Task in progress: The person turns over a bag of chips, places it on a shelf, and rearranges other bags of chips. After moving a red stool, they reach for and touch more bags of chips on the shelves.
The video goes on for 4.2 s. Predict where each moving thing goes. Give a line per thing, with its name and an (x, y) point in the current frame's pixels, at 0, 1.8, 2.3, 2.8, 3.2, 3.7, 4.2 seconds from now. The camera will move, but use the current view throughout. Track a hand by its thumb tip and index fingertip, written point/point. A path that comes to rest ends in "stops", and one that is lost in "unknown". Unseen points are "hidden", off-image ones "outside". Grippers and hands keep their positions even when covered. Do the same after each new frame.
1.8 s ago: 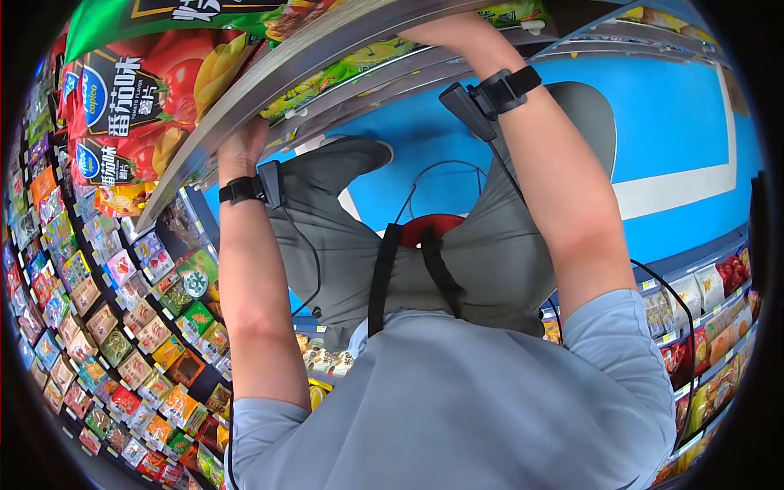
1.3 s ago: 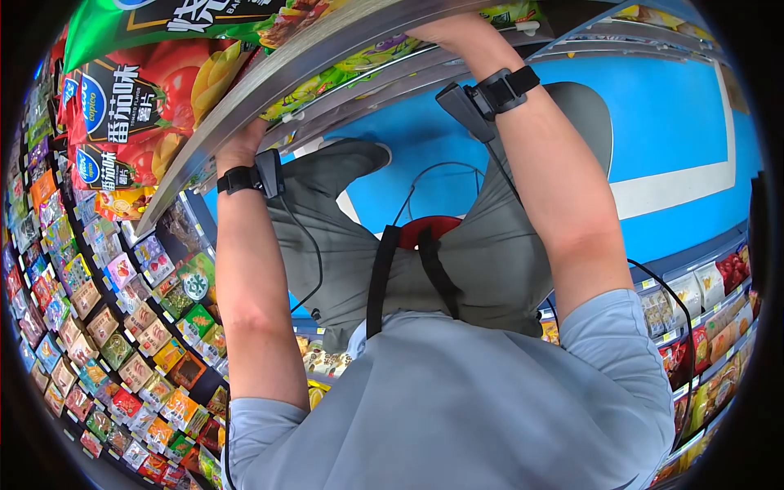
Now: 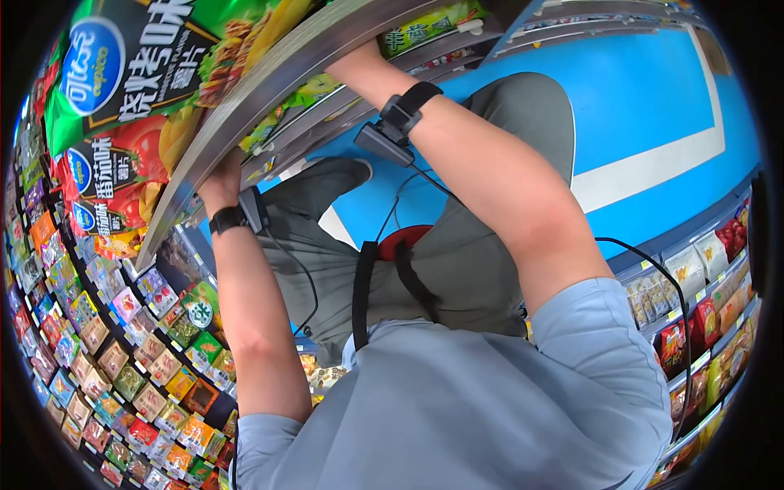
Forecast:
lime green chip bag: (300, 98) (313, 84) (322, 71) hidden hidden hidden hidden
left hand: (195, 139)/(203, 118) (207, 139)/(208, 126) (318, 93)/(293, 93) (310, 73)/(295, 62) (255, 129)/(232, 119) (252, 125)/(247, 112) (220, 213)/(203, 195)
right hand: (286, 32)/(291, 16) outside outside (370, 6)/outside (352, 46)/(353, 32) (360, 54)/(363, 42) (323, 89)/(332, 69)

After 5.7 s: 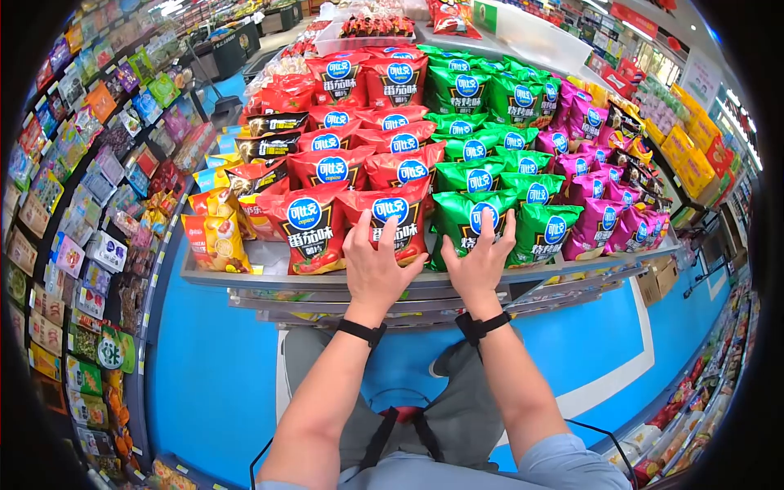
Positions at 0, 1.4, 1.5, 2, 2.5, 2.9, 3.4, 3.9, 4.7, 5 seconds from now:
red tomato chip bag: (392, 223) (397, 235) (397, 235) (413, 217) (413, 216) (405, 226) stops
red tomato chip bag: (310, 230) (326, 224) (326, 225) (325, 227) (325, 227) (325, 227) (326, 224) (329, 219) (332, 256) (332, 256)
left hand: (416, 254)/(393, 217) (357, 255)/(311, 220) (380, 266)/(350, 231) (418, 261)/(404, 209) (423, 259)/(408, 217) (364, 263)/(324, 231) (359, 256)/(327, 212) (358, 266)/(326, 221) (396, 356)/(395, 343) (397, 338)/(394, 314)
right hand: (450, 239)/(490, 209) (447, 239)/(484, 209) (447, 238)/(484, 209) (453, 239)/(491, 216) (456, 240)/(484, 212) (501, 265)/(557, 240) (500, 250)/(548, 228) (501, 268)/(549, 248) (410, 351)/(411, 331) (405, 340)/(406, 312)

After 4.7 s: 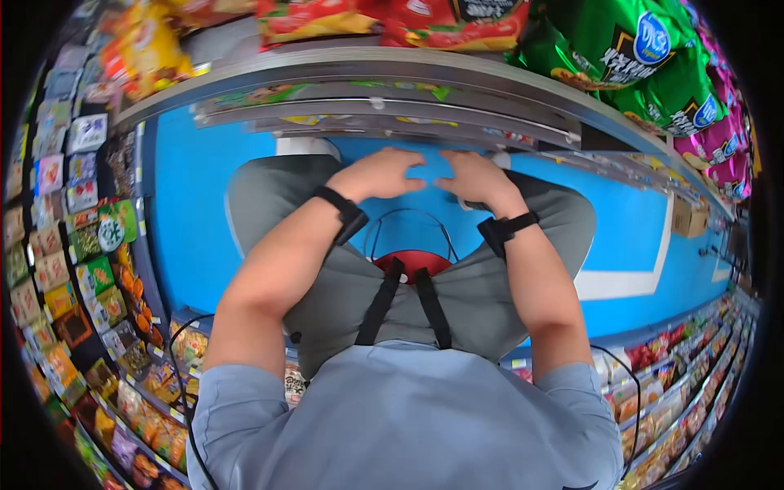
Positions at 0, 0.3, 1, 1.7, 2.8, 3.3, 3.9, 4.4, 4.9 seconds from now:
left hand: (418, 186)/(418, 164) (423, 158)/(421, 122) (416, 154)/(408, 123) (421, 141)/(423, 134) (418, 148)/(420, 135) (399, 130)/(397, 120) (388, 133)/(384, 129) (329, 133)/(323, 119) (344, 142)/(335, 123)
right hand: (438, 180)/(443, 150) (433, 162)/(440, 122) (425, 158)/(433, 139) (426, 146)/(427, 133) (429, 136)/(432, 129) (421, 139)/(425, 126) (415, 136)/(416, 129) (403, 140)/(415, 120) (410, 135)/(423, 115)

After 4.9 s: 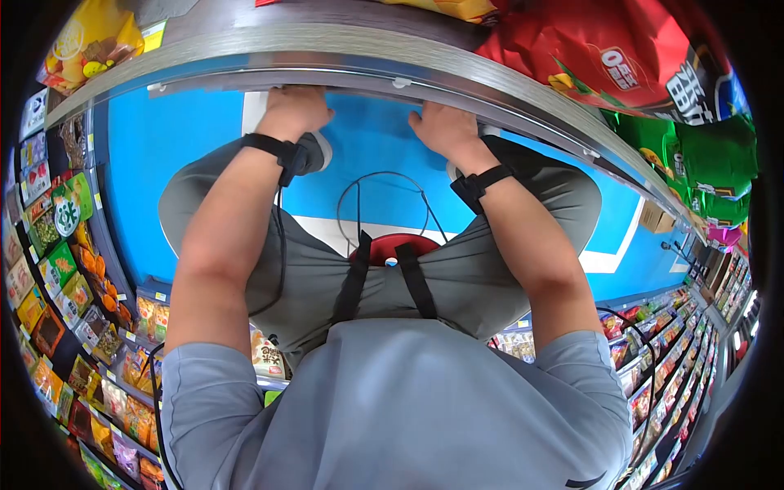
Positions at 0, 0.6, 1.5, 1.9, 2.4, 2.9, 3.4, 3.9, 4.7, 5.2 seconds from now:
left hand: (330, 112)/(318, 85) (415, 148)/(430, 109) (427, 172)/(426, 159) (426, 172)/(422, 162) (426, 172)/(422, 162) (430, 172)/(429, 158) (468, 171)/(474, 142) (438, 228)/(439, 182) (246, 196)/(266, 169) (239, 192)/(263, 168)
right hand: (413, 113)/(430, 90) (443, 121)/(461, 99) (442, 153)/(436, 134) (440, 155)/(434, 137) (442, 155)/(436, 139) (444, 154)/(439, 135) (492, 138)/(506, 126) (507, 107)/(519, 97) (541, 116)/(540, 133) (554, 115)/(535, 102)

